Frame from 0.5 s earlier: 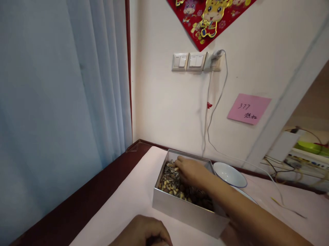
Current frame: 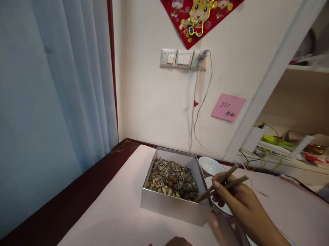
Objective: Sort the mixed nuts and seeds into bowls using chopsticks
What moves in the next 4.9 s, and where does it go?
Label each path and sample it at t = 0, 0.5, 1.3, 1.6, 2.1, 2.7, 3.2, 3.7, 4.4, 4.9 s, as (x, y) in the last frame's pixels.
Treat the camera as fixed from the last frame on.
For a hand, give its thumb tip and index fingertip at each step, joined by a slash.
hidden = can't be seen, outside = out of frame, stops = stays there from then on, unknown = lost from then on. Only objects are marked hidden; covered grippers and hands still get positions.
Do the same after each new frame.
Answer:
pair of wooden chopsticks: (222, 186) (224, 182) (222, 189) (218, 181) (224, 181) (259, 184) (286, 181) (304, 186) (227, 175) (219, 177)
striped sunflower seed: hidden hidden hidden hidden hidden (205, 165) (253, 183) stops
right hand: (214, 181)/(213, 185) (218, 172)/(216, 183) (212, 181)/(205, 182) (209, 171)/(207, 183) (216, 170)/(217, 185) (246, 170)/(236, 177) (277, 166)/(274, 179) outside/(301, 179) (229, 166)/(219, 174) (217, 166)/(215, 180)

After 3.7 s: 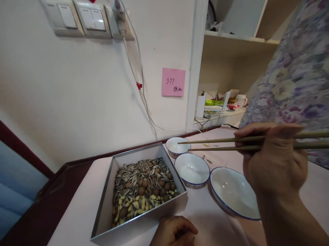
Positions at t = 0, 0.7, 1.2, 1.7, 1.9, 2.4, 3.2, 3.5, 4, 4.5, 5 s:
pair of wooden chopsticks: (247, 143) (186, 165) (181, 169) (220, 154) (241, 139) (228, 140) (181, 170) (185, 168) (246, 144) (233, 140) (185, 170)
striped sunflower seed: hidden hidden hidden (166, 155) (197, 139) (208, 162) stops
striped sunflower seed: hidden hidden hidden hidden hidden hidden hidden hidden (193, 142) (216, 163) (216, 163)
right hand: (282, 120)/(242, 136) (185, 153)/(180, 166) (175, 158)/(178, 174) (218, 140)/(207, 151) (236, 126)/(227, 135) (228, 129)/(217, 136) (174, 160)/(183, 175) (179, 158)/(183, 174) (238, 131)/(227, 139) (231, 129)/(220, 135) (179, 160)/(183, 175)

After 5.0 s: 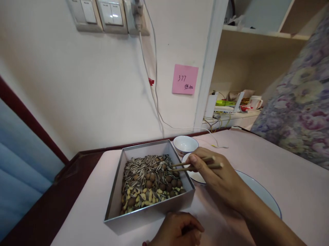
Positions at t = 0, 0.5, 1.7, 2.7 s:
pair of wooden chopsticks: (196, 165) (194, 164) (237, 140) (190, 168)
left hand: (200, 237)/(205, 234) (188, 217)/(192, 200) (175, 197)/(172, 203) (174, 199)/(172, 205)
right hand: (191, 155)/(194, 170) (189, 154)/(193, 171) (236, 129)/(227, 136) (184, 159)/(191, 174)

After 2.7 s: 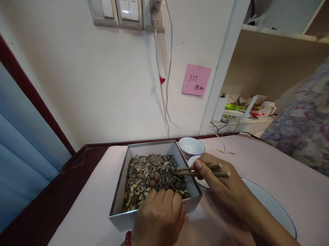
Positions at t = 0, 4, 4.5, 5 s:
pair of wooden chopsticks: (200, 171) hidden hidden (206, 177)

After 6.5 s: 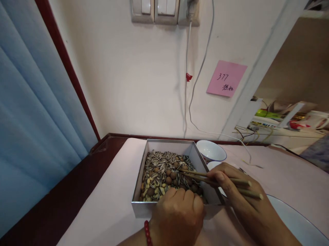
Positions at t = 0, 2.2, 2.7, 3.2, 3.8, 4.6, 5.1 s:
pair of wooden chopsticks: (218, 182) hidden hidden outside outside (233, 178) (229, 176)
left hand: (196, 203)/(197, 211) (146, 156)/(147, 144) (148, 157)/(149, 148) (150, 153)/(150, 145) (162, 162)/(166, 148) (196, 201)/(194, 208) (197, 201)/(194, 208)

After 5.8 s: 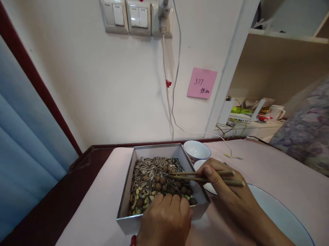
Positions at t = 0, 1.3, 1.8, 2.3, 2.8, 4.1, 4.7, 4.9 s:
pair of wooden chopsticks: (206, 178) (201, 178) (298, 163) (267, 165) (214, 181) (211, 178) (299, 162) (272, 153)
right hand: (204, 166)/(203, 181) (199, 169)/(203, 186) (294, 148)/(274, 156) (266, 154)/(248, 156) (210, 170)/(210, 188) (206, 165)/(207, 182) (295, 147)/(274, 152) (270, 142)/(260, 150)

